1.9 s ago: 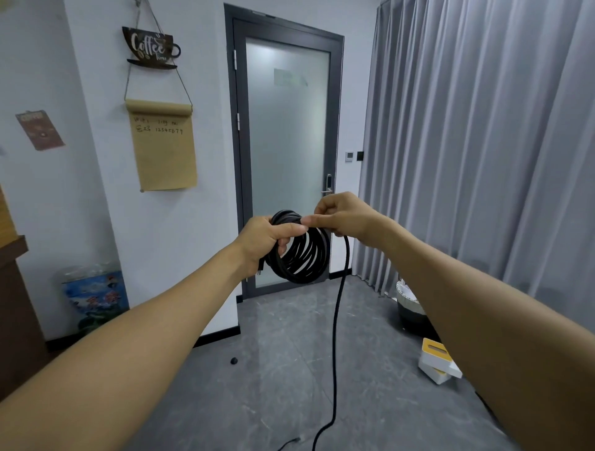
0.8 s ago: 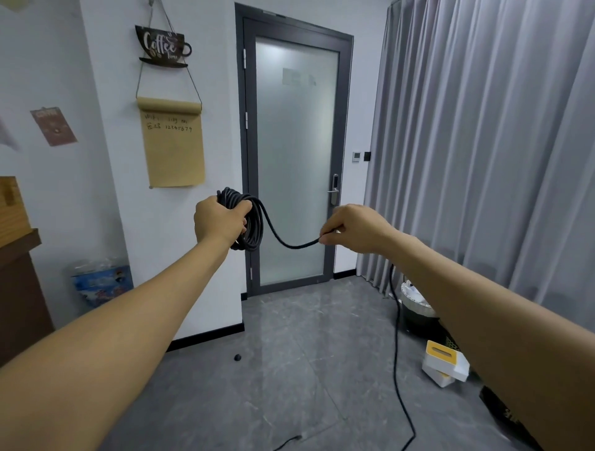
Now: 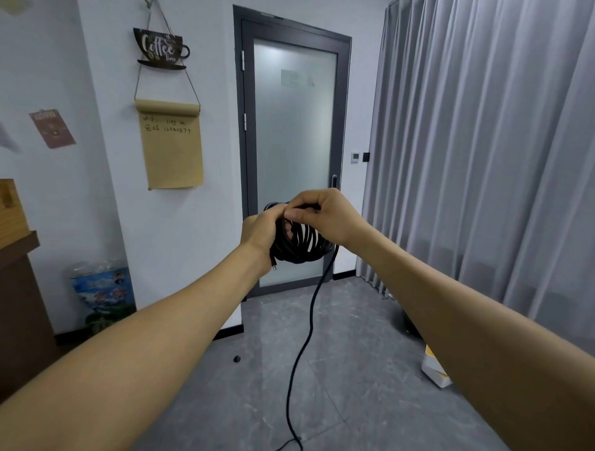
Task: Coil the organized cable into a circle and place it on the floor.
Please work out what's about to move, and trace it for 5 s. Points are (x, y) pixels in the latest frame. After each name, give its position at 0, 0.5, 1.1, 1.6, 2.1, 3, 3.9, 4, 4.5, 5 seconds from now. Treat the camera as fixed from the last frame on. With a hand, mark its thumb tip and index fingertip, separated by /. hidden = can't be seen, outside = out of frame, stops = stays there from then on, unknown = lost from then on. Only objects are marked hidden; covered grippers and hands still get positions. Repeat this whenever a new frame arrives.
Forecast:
thick black coiled cable: (299, 236) (304, 244) (263, 241) (231, 236) (215, 218) (308, 264) (293, 244) (298, 244) (305, 239) (287, 246)
left hand: (291, 209)/(291, 215) (305, 227)/(294, 233) (260, 222)/(250, 228) (229, 219)/(222, 225) (220, 208)/(210, 216) (297, 222)/(295, 243) (286, 235)/(272, 238) (292, 236)/(288, 239) (293, 212)/(292, 231) (277, 212)/(272, 236)
right hand: (287, 214)/(285, 214) (300, 216)/(306, 221) (331, 231)/(332, 239) (317, 248)/(318, 256) (322, 231)/(315, 240) (288, 240)/(310, 225) (300, 238)/(292, 235) (305, 236)/(296, 235) (311, 228)/(306, 229) (307, 245)/(304, 265)

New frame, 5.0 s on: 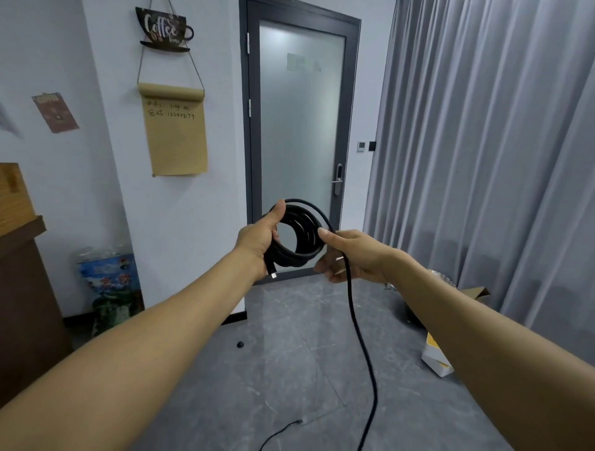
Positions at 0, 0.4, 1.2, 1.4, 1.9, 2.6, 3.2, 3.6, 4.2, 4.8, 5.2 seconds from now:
thick black coiled cable: (295, 234) (248, 234) (284, 254) (304, 258) (308, 268) (315, 277) (312, 263) (303, 269) (300, 260) (288, 261) (281, 278)
left hand: (286, 199)/(280, 223) (238, 195)/(236, 224) (290, 213)/(275, 245) (299, 212)/(300, 245) (319, 266)/(310, 261) (330, 276)/(316, 262) (336, 247)/(305, 251) (311, 259)/(293, 263) (306, 231)/(290, 244) (295, 239)/(277, 250) (292, 258)/(267, 266)
right hand: (315, 233)/(312, 253) (355, 248)/(356, 255) (290, 237)/(292, 241) (293, 231)/(301, 232) (323, 259)/(326, 236) (329, 258)/(330, 261) (326, 258)/(326, 262) (312, 257)/(314, 269) (311, 252)/(318, 263) (312, 230)/(318, 234) (303, 234)/(311, 240)

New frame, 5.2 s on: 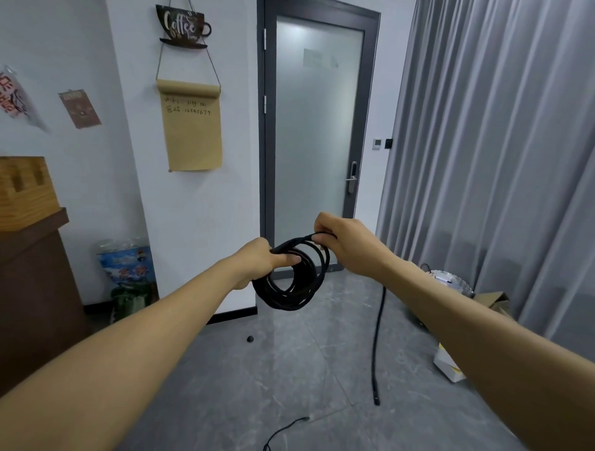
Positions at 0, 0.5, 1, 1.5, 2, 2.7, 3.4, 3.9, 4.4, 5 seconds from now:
thick black coiled cable: (290, 275) (297, 280) (302, 280) (300, 260) (305, 259) (295, 227) (295, 224) (299, 227) (305, 220) (295, 219)
left hand: (302, 255)/(276, 263) (312, 266)/(293, 268) (308, 261)/(293, 259) (292, 243)/(291, 241) (303, 236)/(298, 237) (288, 215)/(279, 205) (295, 217)/(288, 199) (304, 216)/(294, 204) (296, 212)/(295, 200) (280, 205)/(280, 197)
right hand: (313, 231)/(321, 238) (319, 250)/(317, 253) (319, 241)/(312, 238) (308, 245)/(314, 248) (305, 241)/(301, 240) (299, 214)/(299, 229) (293, 217)/(296, 223) (301, 225)/(308, 229) (308, 218)/(304, 220) (329, 219)/(336, 232)

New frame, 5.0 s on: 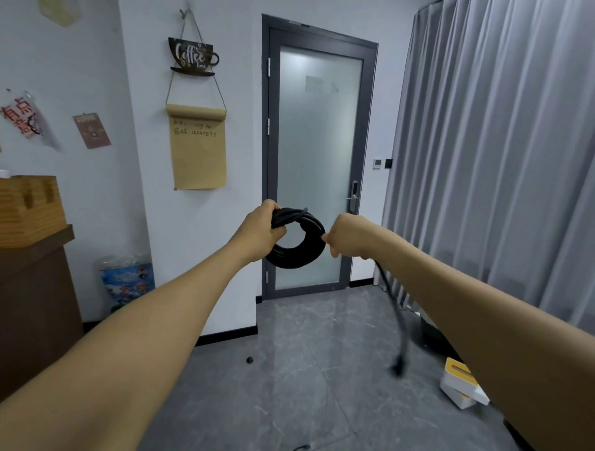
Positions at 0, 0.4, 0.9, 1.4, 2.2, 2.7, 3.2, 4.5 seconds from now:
thick black coiled cable: (295, 238) (298, 230) (309, 226) (317, 235) (300, 227) (286, 237) (288, 245) (293, 227)
left hand: (280, 224)/(281, 217) (282, 222)/(285, 222) (295, 227)/(293, 225) (304, 224)/(305, 228) (289, 214)/(288, 222) (276, 219)/(272, 229) (278, 228)/(276, 236) (277, 229)/(280, 234)
right hand: (327, 238)/(334, 251) (348, 230)/(331, 231) (318, 219)/(319, 230) (328, 229)/(323, 233) (305, 233)/(295, 229) (297, 237)/(293, 243) (293, 247)/(293, 256) (325, 247)/(324, 257)

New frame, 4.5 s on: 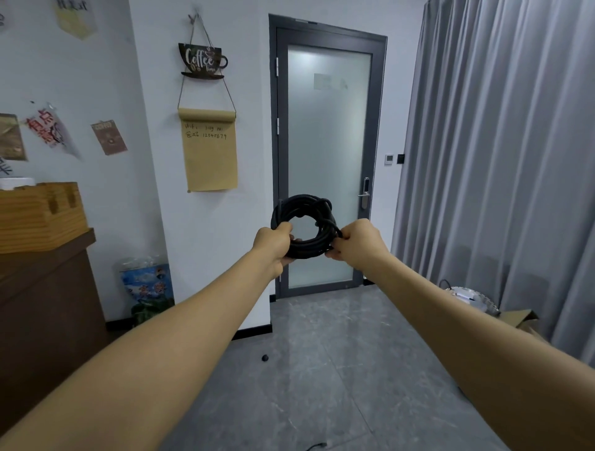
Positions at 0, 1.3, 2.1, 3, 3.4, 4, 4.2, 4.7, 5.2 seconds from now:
thick black coiled cable: (304, 226) (302, 239) (314, 227) (315, 223) (320, 217) (321, 213) (316, 216) (311, 214) (311, 210)
left hand: (288, 228)/(291, 233) (276, 221)/(301, 239) (307, 260)/(308, 231) (322, 249)/(293, 214) (314, 249)/(289, 216) (308, 241)/(310, 237) (299, 244)/(303, 242) (294, 230)/(302, 234) (300, 234)/(305, 237)
right hand: (336, 245)/(336, 255) (323, 252)/(314, 256) (327, 246)/(315, 244) (326, 245)/(321, 245) (325, 246)/(320, 244) (320, 244)/(315, 243) (315, 249)/(309, 244) (308, 241)/(303, 239) (318, 231)/(343, 207)

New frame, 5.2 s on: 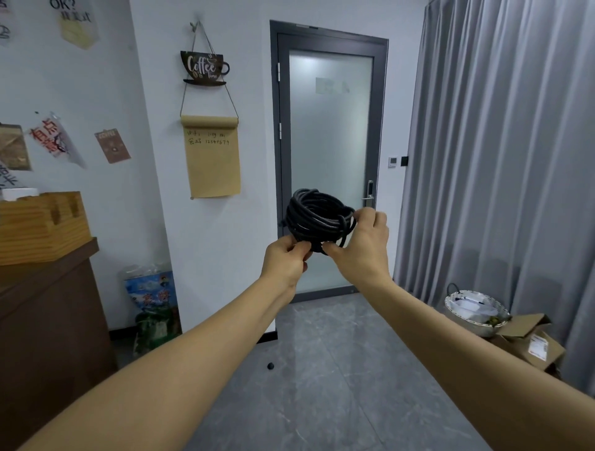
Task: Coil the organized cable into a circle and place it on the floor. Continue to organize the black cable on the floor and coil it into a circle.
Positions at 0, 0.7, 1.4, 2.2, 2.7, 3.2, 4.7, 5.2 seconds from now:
thick black coiled cable: (319, 219) (338, 231) (326, 234) (314, 244) (285, 286) (267, 372) outside outside
left hand: (307, 244)/(313, 247) (323, 240)/(333, 238) (308, 234)/(315, 240) (292, 245)/(308, 251) (283, 283)/(287, 291) (264, 372)/(264, 379) outside outside
right hand: (327, 240)/(352, 215) (340, 217)/(353, 234) (315, 236)/(332, 241) (310, 251)/(321, 245) (301, 271)/(306, 260) (282, 371)/(282, 373) outside outside

